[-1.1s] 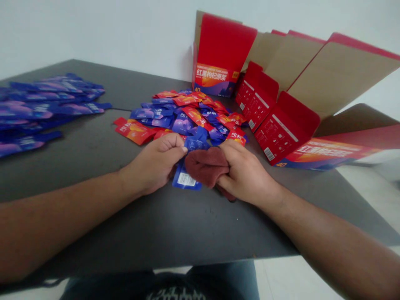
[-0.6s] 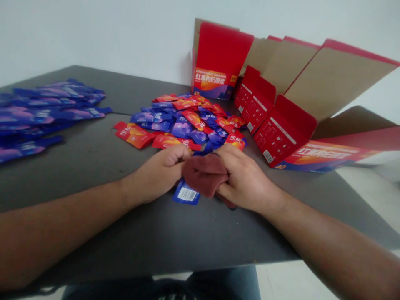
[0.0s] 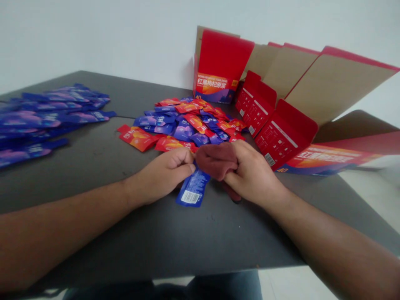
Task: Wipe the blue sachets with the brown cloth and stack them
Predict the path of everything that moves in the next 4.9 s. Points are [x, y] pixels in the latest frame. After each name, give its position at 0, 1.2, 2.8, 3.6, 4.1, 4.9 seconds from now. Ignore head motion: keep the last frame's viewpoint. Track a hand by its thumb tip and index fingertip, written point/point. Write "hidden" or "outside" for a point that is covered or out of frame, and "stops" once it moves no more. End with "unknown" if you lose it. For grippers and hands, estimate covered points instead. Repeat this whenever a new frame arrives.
brown cloth: [217, 162] [206, 175] [229, 147] [220, 176] [220, 171] [216, 163]
blue sachet: [195, 184] [193, 184] [197, 182] [182, 185] [197, 182] [200, 183]
left hand: [196, 166]/[189, 172] [196, 166]/[190, 170] [197, 169]/[188, 170] [202, 164]/[201, 178] [193, 165]/[191, 168] [198, 168]/[194, 169]
right hand: [222, 170]/[220, 163] [215, 180]/[212, 175] [224, 154]/[225, 143] [208, 184]/[206, 181] [209, 169]/[206, 163] [221, 169]/[217, 160]

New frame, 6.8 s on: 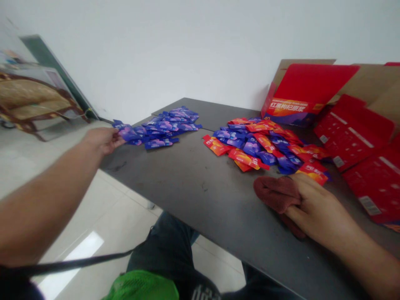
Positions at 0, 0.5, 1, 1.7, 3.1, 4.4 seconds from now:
brown cloth: [277, 195] [276, 196] [276, 196] [281, 195] [306, 193] [266, 213]
blue sachet: [127, 133] [133, 134] [138, 135] stops
blue sachet: [252, 148] [252, 148] [252, 148] [252, 148] [268, 158] [266, 182]
right hand: [285, 198]/[282, 195] [283, 198]/[278, 193] [284, 199]/[281, 196] [294, 202]/[295, 199] [298, 194]/[285, 180] [278, 207]/[271, 195]

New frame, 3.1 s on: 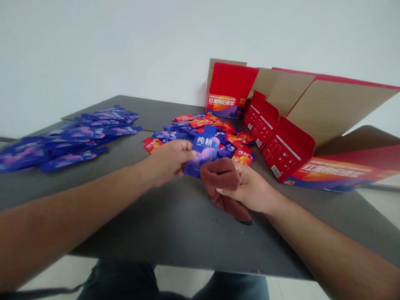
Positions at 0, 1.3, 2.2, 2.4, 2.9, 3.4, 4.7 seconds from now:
brown cloth: [221, 182] [196, 212] [201, 202] [208, 185] [200, 206] [207, 189] [209, 184]
blue sachet: [202, 152] [203, 175] [204, 177] [201, 181] [203, 176] [201, 181] [201, 182]
left hand: [199, 153]/[195, 156] [198, 176]/[194, 180] stops
right hand: [213, 186]/[207, 173] [207, 200]/[199, 192] [210, 194]/[203, 185] [214, 188]/[208, 180] [211, 196]/[203, 188] [215, 190]/[207, 182] [217, 187]/[210, 178]

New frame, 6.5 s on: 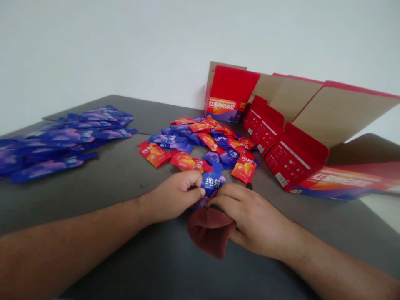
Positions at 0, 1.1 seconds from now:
brown cloth: [211, 230] [218, 206]
blue sachet: [209, 190] [206, 213]
left hand: [205, 191]/[200, 196] [209, 202]/[209, 204]
right hand: [222, 214]/[213, 207] [231, 202]/[230, 199]

